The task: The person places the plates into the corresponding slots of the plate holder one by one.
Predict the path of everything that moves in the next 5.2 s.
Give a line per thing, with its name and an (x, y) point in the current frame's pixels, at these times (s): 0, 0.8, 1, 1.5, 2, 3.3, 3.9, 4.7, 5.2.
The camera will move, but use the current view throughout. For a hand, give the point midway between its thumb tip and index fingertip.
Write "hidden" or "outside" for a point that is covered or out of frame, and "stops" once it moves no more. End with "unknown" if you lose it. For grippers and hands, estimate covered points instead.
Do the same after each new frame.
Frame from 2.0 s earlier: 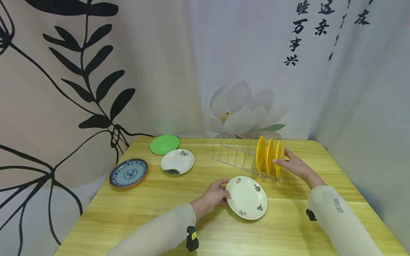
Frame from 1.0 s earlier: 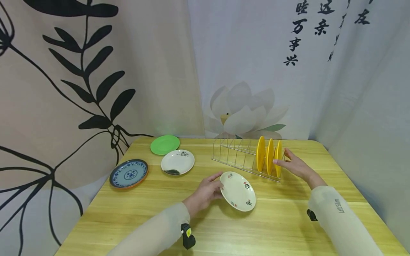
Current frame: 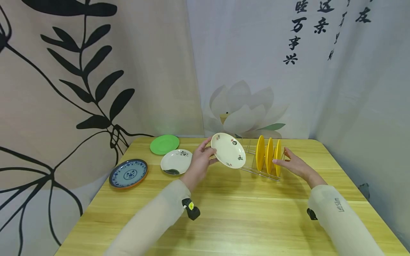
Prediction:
cream plate with colorful motifs: (229, 151) (240, 136) (245, 138) (250, 143) (251, 151) stops
left hand: (210, 143) (226, 128) (232, 129) (242, 133) (235, 136) (171, 154) (162, 159) (154, 165) (156, 166)

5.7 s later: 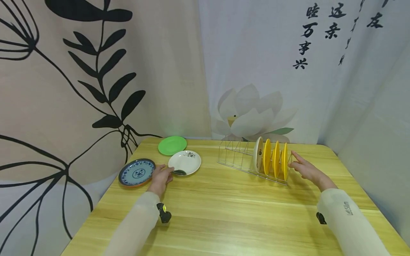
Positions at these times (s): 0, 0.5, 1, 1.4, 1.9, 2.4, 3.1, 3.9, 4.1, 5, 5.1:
white plate with dark patch: (184, 163) (185, 163) (185, 163) (185, 163) (190, 166) (193, 167) (192, 165) (196, 147) (200, 144) (226, 135) (229, 136)
left hand: (165, 167) (167, 167) (169, 168) (169, 167) (172, 167) (175, 164) (175, 160) (178, 144) (182, 141) (210, 130) (213, 130)

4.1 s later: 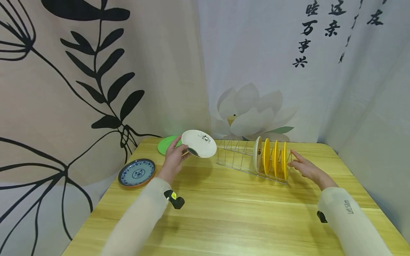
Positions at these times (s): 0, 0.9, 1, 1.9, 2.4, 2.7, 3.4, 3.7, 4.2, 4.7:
white plate with dark patch: (199, 144) (225, 135) (228, 135) (245, 142) (248, 153) stops
left hand: (181, 140) (209, 129) (212, 129) (236, 131) (240, 138) (237, 137) (219, 145) (205, 151) (178, 157) (159, 160)

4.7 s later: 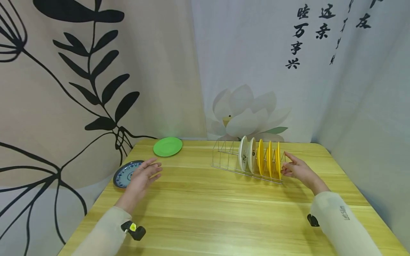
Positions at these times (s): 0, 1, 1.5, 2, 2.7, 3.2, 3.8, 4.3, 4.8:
blue patterned plate: (130, 174) (130, 174) (130, 174) (133, 174) (128, 175) (136, 163) (169, 145) (190, 140) (207, 136)
left hand: (154, 161) (109, 169) (105, 178) (111, 181) (106, 177) (118, 163) (151, 142) (173, 134) (193, 128)

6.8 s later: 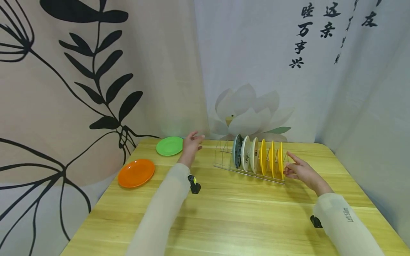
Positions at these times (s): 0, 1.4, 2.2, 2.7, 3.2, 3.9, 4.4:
orange plate: (136, 174) (136, 174) (145, 169) (149, 167) (153, 166) (160, 152) (170, 146)
left hand: (197, 133) (111, 177) (127, 174) (134, 169) (137, 166) (143, 151) (154, 144)

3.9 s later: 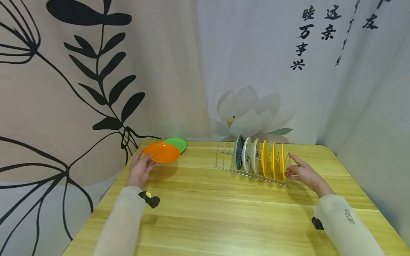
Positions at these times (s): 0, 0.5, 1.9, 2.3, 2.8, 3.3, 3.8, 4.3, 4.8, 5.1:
orange plate: (161, 152) (172, 147) (212, 135) (219, 137) (225, 140) (227, 142) (230, 151) stops
left hand: (145, 152) (155, 144) (199, 128) (207, 129) (214, 131) (219, 132) (214, 133) (191, 138) (161, 150) (159, 153)

